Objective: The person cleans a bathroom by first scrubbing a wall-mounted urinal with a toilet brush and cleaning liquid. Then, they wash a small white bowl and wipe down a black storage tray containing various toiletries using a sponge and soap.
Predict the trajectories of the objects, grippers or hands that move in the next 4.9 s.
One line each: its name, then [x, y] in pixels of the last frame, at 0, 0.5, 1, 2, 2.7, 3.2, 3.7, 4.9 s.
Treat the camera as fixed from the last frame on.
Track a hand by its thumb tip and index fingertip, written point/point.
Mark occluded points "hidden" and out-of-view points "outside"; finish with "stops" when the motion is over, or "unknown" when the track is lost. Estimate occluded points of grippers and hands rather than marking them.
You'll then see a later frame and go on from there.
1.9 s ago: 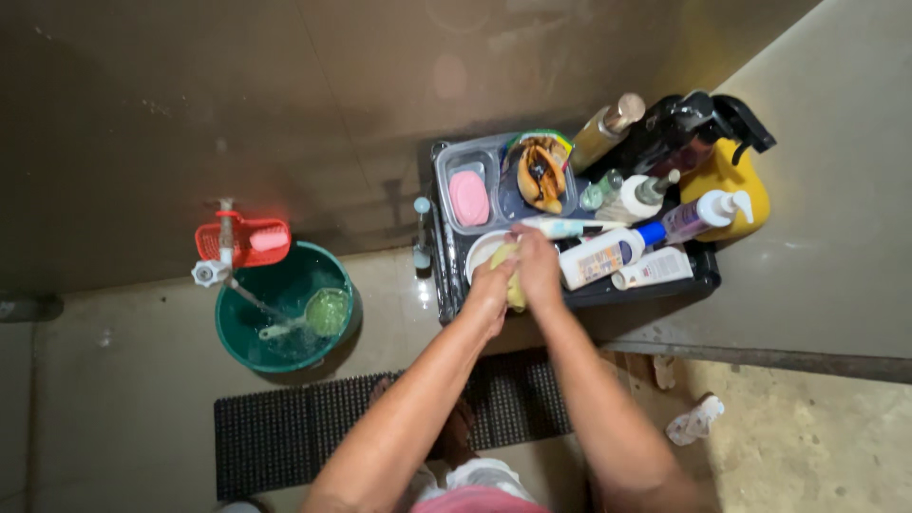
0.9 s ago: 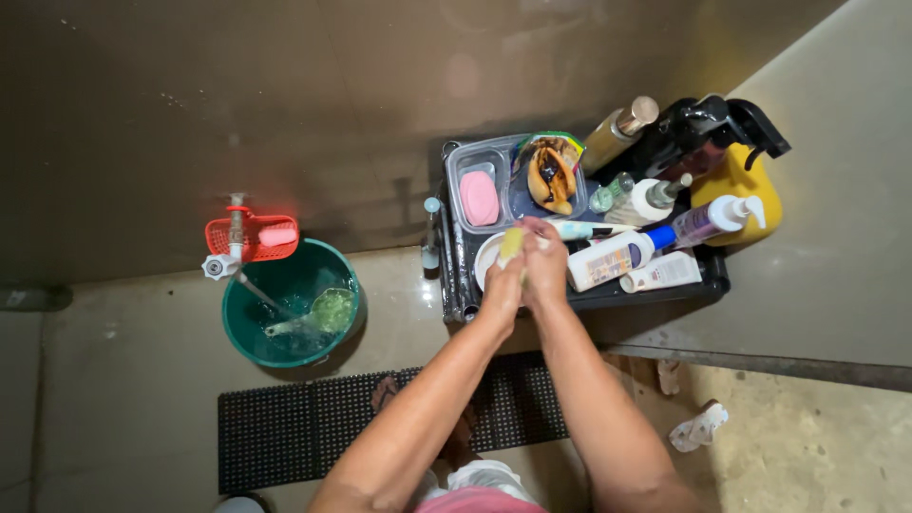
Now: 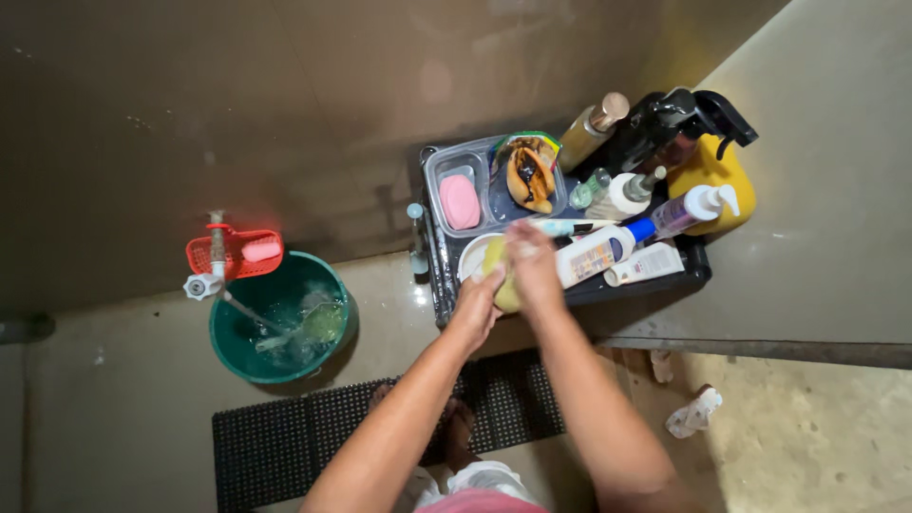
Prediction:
round yellow sponge: [499, 271] [497, 271] [495, 272] [483, 268] [461, 260] [450, 265] [503, 270] [610, 276]
left hand: [495, 266]/[504, 262] [478, 255]/[490, 247] [472, 251]/[473, 232] [485, 263]/[489, 247] [470, 255]/[477, 246] [425, 258]/[430, 246] [486, 250]/[488, 237] [545, 242]/[544, 230]
right hand: [509, 242]/[516, 226] [481, 245]/[486, 235] [515, 239]/[511, 233] [494, 240]/[498, 222] [471, 261]/[476, 241] [497, 274]/[506, 252] [547, 278]/[550, 260] [626, 271]/[625, 254]

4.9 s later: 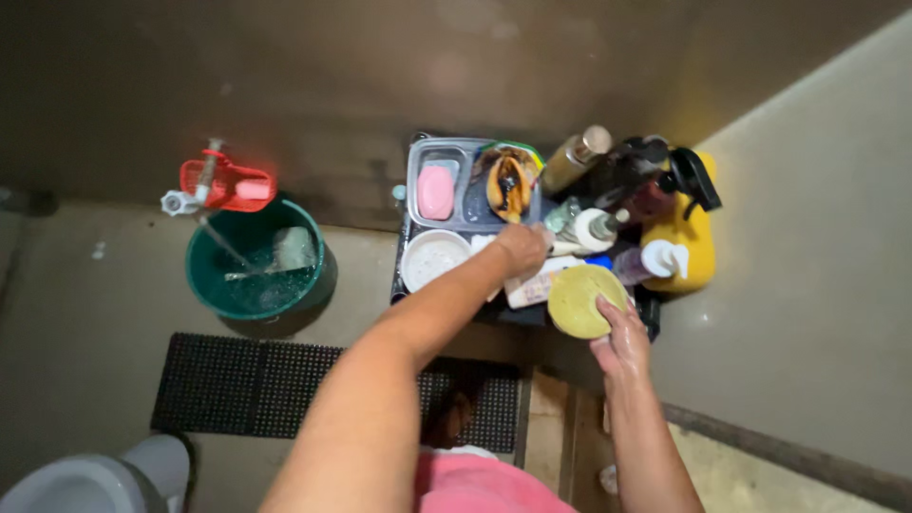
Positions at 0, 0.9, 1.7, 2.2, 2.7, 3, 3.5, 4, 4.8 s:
round yellow sponge: [586, 301] [582, 248] [599, 273] [626, 245] [640, 225] [581, 255] [596, 291] [599, 281] [581, 307]
white and blue Olay tube: [549, 244] [541, 301] [581, 267] [603, 228] [603, 239] [579, 205] [543, 242] [518, 258] [518, 258]
left hand: [534, 255]/[536, 244] [543, 259]/[557, 246] [576, 206]/[587, 197] [599, 257]/[576, 226] [589, 271]/[581, 262] [561, 218]/[542, 228] [509, 255]/[510, 238] [533, 246]/[541, 237] [427, 212]/[422, 203]
right hand: [602, 299]/[607, 282] [560, 264]/[573, 234] [575, 279]/[594, 242] [601, 240]/[616, 223] [608, 213]/[629, 191] [561, 250]/[582, 234] [593, 270]/[610, 262] [584, 268]/[618, 262] [537, 260]/[542, 238]

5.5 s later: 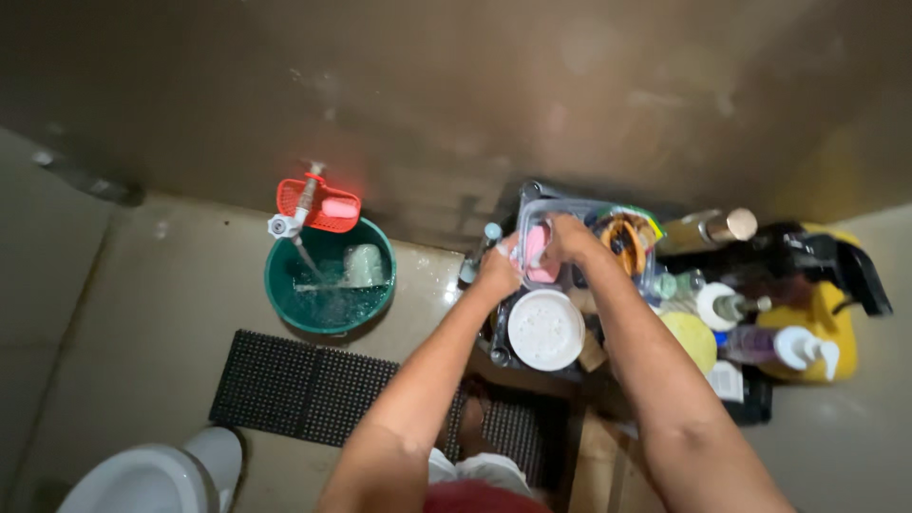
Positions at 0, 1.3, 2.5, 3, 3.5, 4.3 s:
pink oval soap bar: [539, 252] [346, 238] [360, 226] stops
colourful foil sachet: [636, 218] hidden [623, 210] [617, 237] [467, 249] [367, 248]
left hand: [516, 268]/[522, 237] [348, 317]/[345, 305] [514, 255]/[517, 236] [532, 267]/[533, 246] [433, 309]/[434, 291] [320, 351]/[316, 338]
right hand: [541, 266]/[547, 222] [345, 236]/[349, 236] [624, 225]/[618, 204] [638, 244]/[633, 224] [472, 248]/[476, 241] [366, 248]/[360, 242]

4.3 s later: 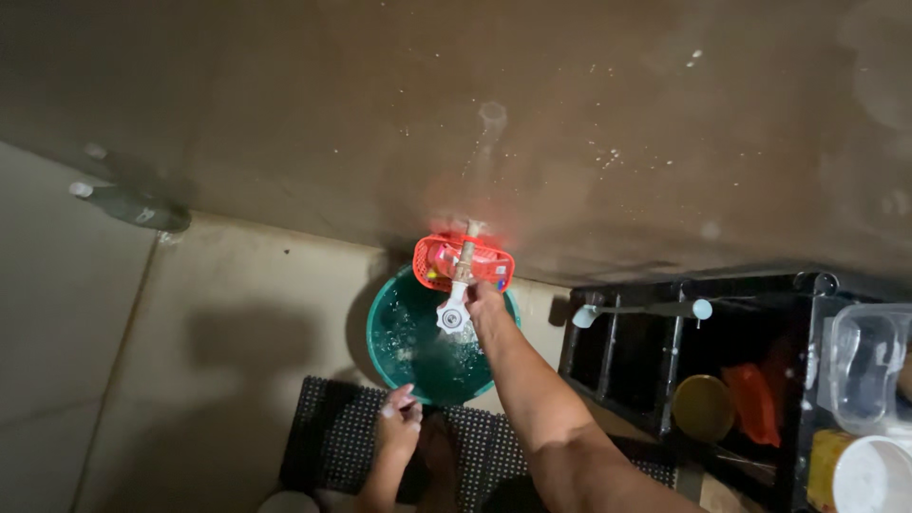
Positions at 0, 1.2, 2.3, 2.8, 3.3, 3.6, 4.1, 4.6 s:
colourful foil sachet: [465, 264] [502, 237] stops
clear two-compartment plastic container: [876, 368] [876, 368] [842, 365] [685, 382] [634, 405] [622, 449] [731, 468] hidden
left hand: [417, 405]/[410, 387] [720, 327]/[722, 314] [716, 347]/[697, 321] [608, 376]/[587, 345] [583, 393]/[563, 376] [567, 415]/[558, 396] [667, 444]/[648, 404] [663, 445]/[649, 435]
right hand: [467, 267]/[459, 258] outside [901, 377]/outside outside [691, 482]/[685, 472] [676, 478]/[661, 465] [747, 507]/[742, 495] [733, 402]/[718, 387]

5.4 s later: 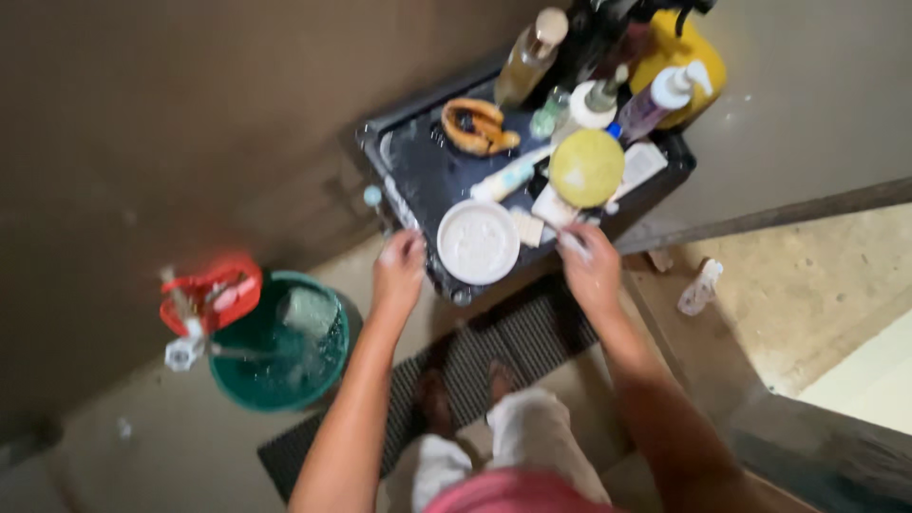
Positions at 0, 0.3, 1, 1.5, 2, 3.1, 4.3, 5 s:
round yellow sponge: [586, 168] [586, 168] [558, 180] [584, 177] [569, 170] [594, 174] [542, 187] [656, 169]
white and blue Olay tube: [513, 175] [513, 175] [502, 185] [527, 170] [533, 195] [567, 191] [529, 205] [653, 179]
orange and dark seashell dish: [476, 127] [476, 127] [476, 127] [476, 127] [476, 127] [460, 130] [420, 173] [263, 288]
left hand: [418, 244]/[415, 233] [442, 252]/[435, 232] [486, 217]/[485, 190] [506, 202]/[496, 175] [543, 234]/[534, 232] [521, 155]/[480, 107] [463, 186]/[423, 151] [277, 266]/[234, 282]
right hand: [566, 245]/[569, 236] [474, 270]/[454, 236] [549, 218]/[537, 182] [579, 203]/[588, 161] [541, 167]/[546, 158] [554, 191]/[570, 168] [515, 206]/[522, 186] [598, 193]/[626, 183]

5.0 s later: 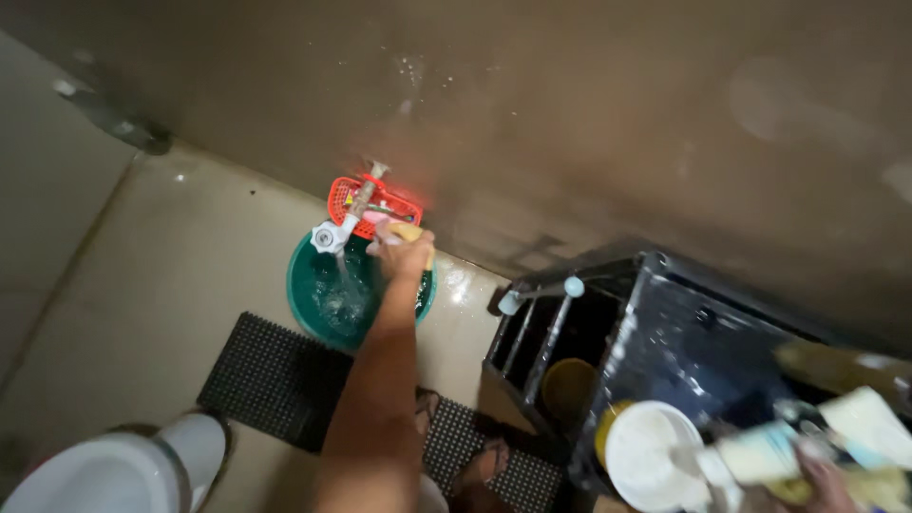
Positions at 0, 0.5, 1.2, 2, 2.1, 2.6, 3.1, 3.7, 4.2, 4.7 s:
round yellow sponge: [862, 486] [820, 455] [753, 407] [717, 379] [724, 396] [656, 343] [702, 299] [724, 365] [743, 408] [749, 432]
white and blue Olay tube: [798, 443] [760, 417] [698, 376] [731, 375] [735, 378] [653, 314] [602, 333] [645, 340] [688, 335] [681, 324]
orange and dark seashell dish: [408, 237] [380, 212] [393, 219] stops
left hand: [437, 233]/[391, 212] [398, 204]/[355, 202] [650, 392]/[650, 356] [698, 430]/[695, 368] [702, 426]/[699, 364] [646, 353]/[628, 351] [588, 370]/[569, 365] [631, 370]/[606, 363] [667, 356]/[639, 329] [649, 344]/[641, 311]

